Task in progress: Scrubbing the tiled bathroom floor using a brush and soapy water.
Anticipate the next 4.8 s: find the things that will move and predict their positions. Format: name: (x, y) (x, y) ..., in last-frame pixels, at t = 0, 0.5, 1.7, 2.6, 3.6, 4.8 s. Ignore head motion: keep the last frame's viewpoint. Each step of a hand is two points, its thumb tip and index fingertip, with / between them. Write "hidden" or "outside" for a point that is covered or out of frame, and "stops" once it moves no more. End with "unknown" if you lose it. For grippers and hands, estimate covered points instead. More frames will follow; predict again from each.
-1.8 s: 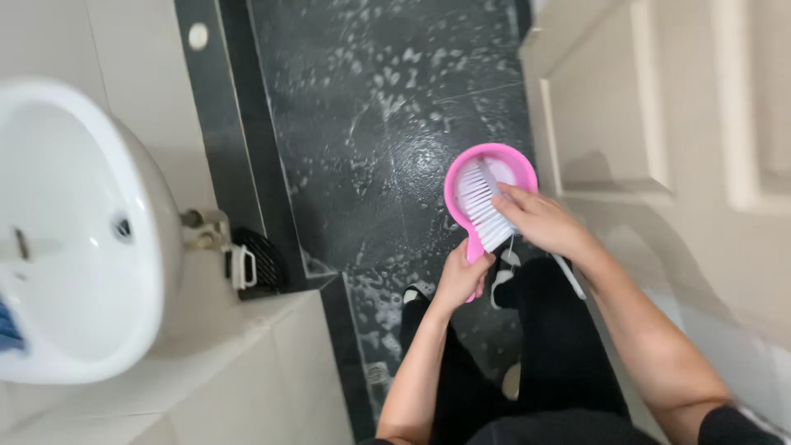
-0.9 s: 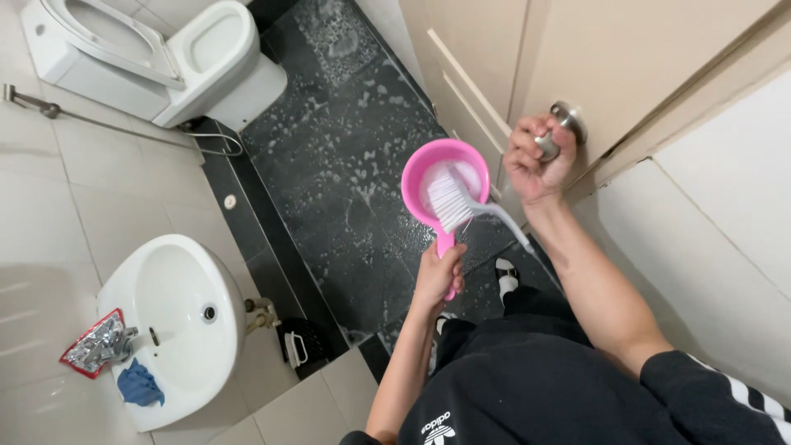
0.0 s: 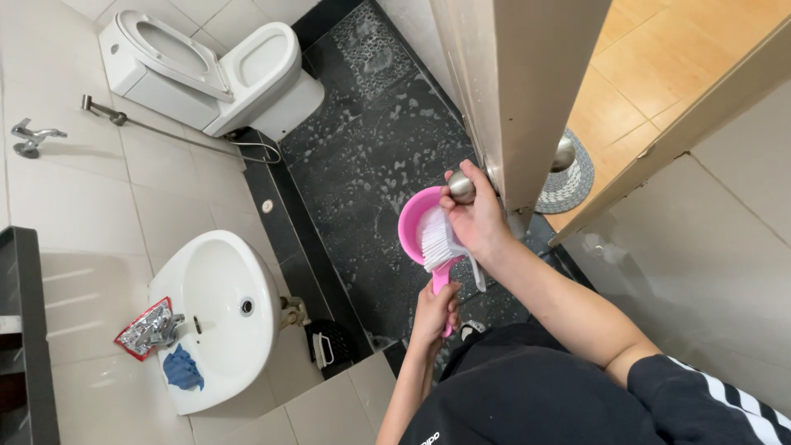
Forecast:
pink plastic water dipper: (428, 229) (425, 228) (471, 208) (476, 159) (550, 361) outside
white scrub brush with gray handle: (445, 245) (444, 249) (477, 231) (466, 182) (520, 363) (584, 434)
beige paneled door with metal knob: (513, 99) (502, 109) (542, 131) (524, 85) (546, 136) (546, 136)
left hand: (456, 284)/(456, 285) (448, 286)/(449, 286) (466, 268)/(466, 267) (432, 207)/(441, 204) (482, 347)/(486, 344) (597, 399)/(593, 390)
right hand: (467, 164)/(462, 170) (469, 166)/(461, 171) (581, 128)/(561, 129) (598, 109)/(581, 114) (551, 407)/(545, 415) (577, 444)/outside

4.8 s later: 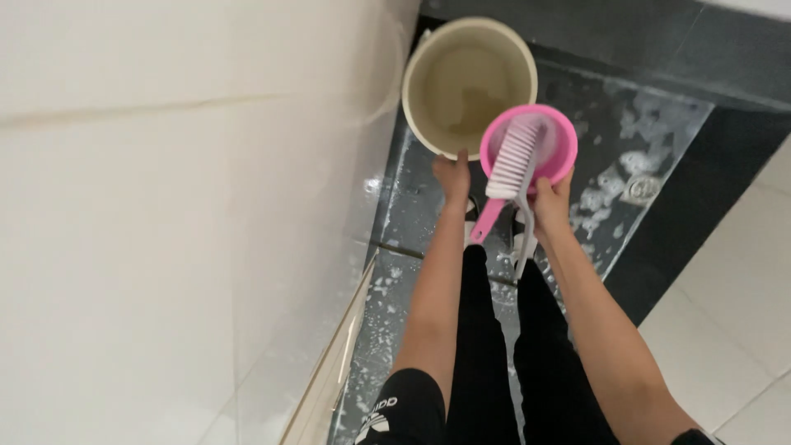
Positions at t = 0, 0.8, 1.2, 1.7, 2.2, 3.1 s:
pink plastic water dipper: (528, 152) (515, 187) (515, 215) (471, 279) (438, 334) (431, 335)
white scrub brush with gray handle: (518, 176) (508, 210) (513, 237) (476, 299) (447, 348) (435, 354)
cream plastic bucket: (470, 89) (462, 114) (456, 160) (457, 231) (439, 283) (420, 312)
left hand: (466, 148)/(460, 153) (454, 164)/(452, 162) (452, 221)/(450, 219) (451, 290)/(455, 292) (428, 348)/(431, 346) (411, 359)/(421, 344)
right hand: (538, 178)/(555, 154) (523, 210)/(541, 187) (529, 237)/(542, 211) (489, 295)/(490, 272) (455, 342)/(449, 316) (447, 350)/(446, 329)

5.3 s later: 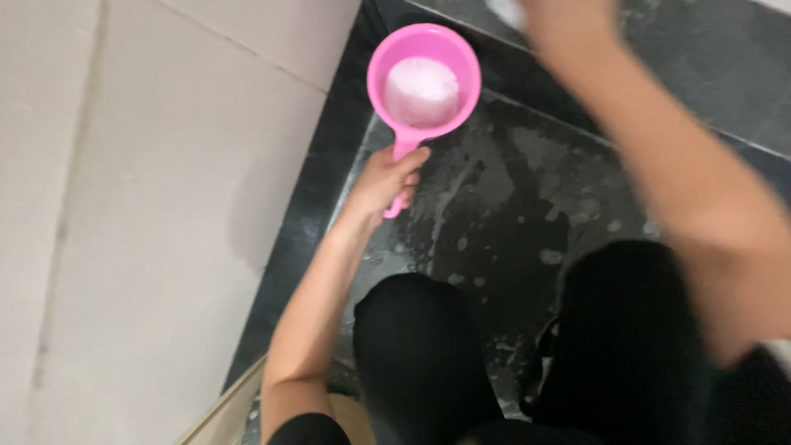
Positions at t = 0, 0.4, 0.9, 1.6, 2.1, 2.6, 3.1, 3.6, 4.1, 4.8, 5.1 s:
pink plastic water dipper: (424, 84) (420, 90) (505, 141) (482, 151) (395, 171) (396, 166) (407, 168) (472, 174) (495, 182) (481, 182) (479, 178)
white scrub brush with gray handle: hidden hidden (651, 66) (603, 89) (502, 116) (540, 133) (471, 86) (649, 159) (590, 178) (515, 202) (492, 202)
left hand: (425, 150)/(419, 159) (420, 153)/(415, 164) (481, 192)/(473, 196) (468, 203)/(458, 208) (404, 218)/(400, 221) (403, 218)/(398, 222) (411, 216)/(406, 219) (456, 227)/(447, 231) (473, 238)/(463, 240) (462, 232)/(456, 231) (459, 232)/(454, 227)

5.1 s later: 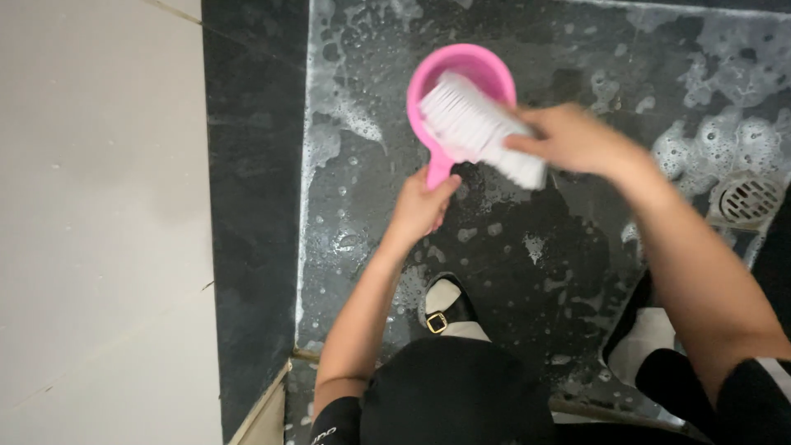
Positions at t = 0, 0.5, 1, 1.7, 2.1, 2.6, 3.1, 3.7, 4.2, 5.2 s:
pink plastic water dipper: (461, 101) (372, 84) (380, 84) (522, 81) (548, 93) (514, 95) (436, 99) (350, 138) (316, 163) (364, 137)
white scrub brush with gray handle: (488, 130) (453, 115) (505, 113) (719, 108) (704, 120) (728, 97) (580, 59) hidden hidden (505, 77)
left hand: (456, 180)/(449, 177) (404, 158)/(398, 164) (408, 162)/(405, 169) (509, 165)/(499, 173) (525, 168)/(511, 175) (499, 178)/(488, 186) (445, 179)/(439, 185) (381, 206)/(380, 208) (350, 230)/(350, 233) (389, 213)/(385, 215)
right hand: (515, 139)/(515, 100) (484, 146)/(465, 117) (540, 150)/(521, 107) (701, 163)/(744, 106) (695, 168)/(737, 115) (704, 140)/(741, 89) (599, 113)/(609, 71) (473, 41)/(443, 29) unknown

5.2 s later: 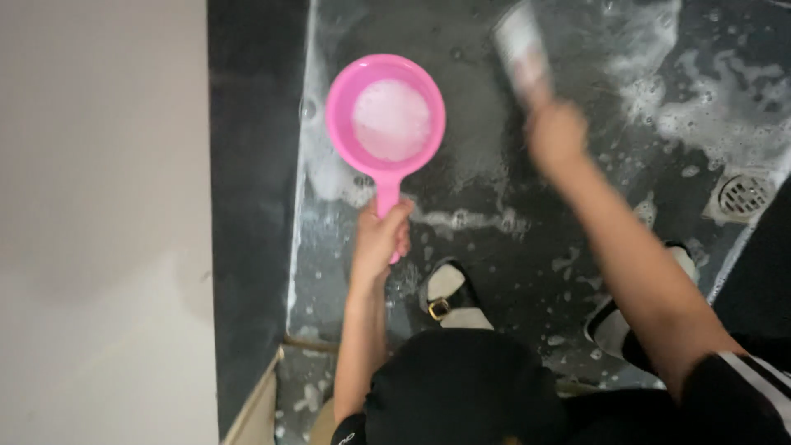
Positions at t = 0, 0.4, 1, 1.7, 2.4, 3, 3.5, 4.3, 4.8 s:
pink plastic water dipper: (386, 119) (503, 88) (588, 79) (691, 79) (682, 46) (577, 22) (516, 66) (351, 95) (330, 114)
white scrub brush with gray handle: (525, 59) (684, 82) (673, 59) outside (754, 49) outside (582, 57) (485, 92) (492, 72)
left hand: (409, 204)/(404, 206) (492, 179)/(483, 182) (555, 166)/(542, 170) (633, 156)/(618, 156) (618, 142)/(598, 144) (545, 134)/(531, 137) (488, 157)/(476, 151) (381, 164)/(377, 167) (361, 176)/(359, 180)
right hand: (542, 119)/(548, 101) (655, 132)/(694, 92) (672, 123)/(709, 93) outside outside (679, 2)/(676, 7) (629, 104)/(602, 40) (512, 143)/(504, 106) (510, 116)/(484, 80)

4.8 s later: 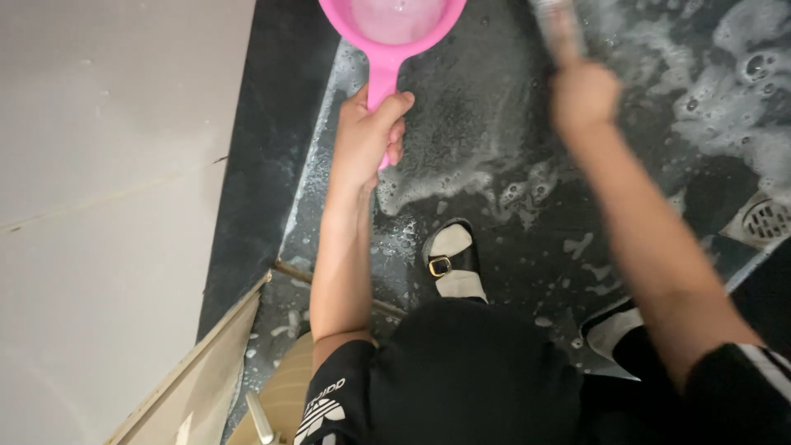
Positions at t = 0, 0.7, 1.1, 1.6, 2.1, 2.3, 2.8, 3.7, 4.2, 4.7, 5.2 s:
pink plastic water dipper: (392, 12) outside outside (409, 7) (381, 53) (390, 53) (378, 38) (620, 13) (675, 25) (594, 68) (568, 97)
white scrub brush with gray handle: (559, 27) (537, 96) (572, 28) outside outside outside outside (739, 109) (717, 117) (686, 145) (707, 161)
left hand: (408, 94)/(402, 100) (453, 87)/(443, 94) (450, 82)/(443, 88) (424, 110)/(420, 122) (405, 150)/(400, 151) (409, 151)/(404, 152) (413, 152)/(409, 153) (559, 105)/(550, 105) (596, 129)/(586, 129) (546, 181)/(537, 178) (527, 199)/(517, 197)
right hand: (562, 82)/(548, 33) (570, 139)/(554, 89) (597, 93)/(600, 53) (521, 51)/outside (484, 9)/outside outside (594, 63)/outside (696, 168)/(759, 123) (676, 173)/(734, 127) (693, 202)/(708, 152) (685, 209)/(714, 166)

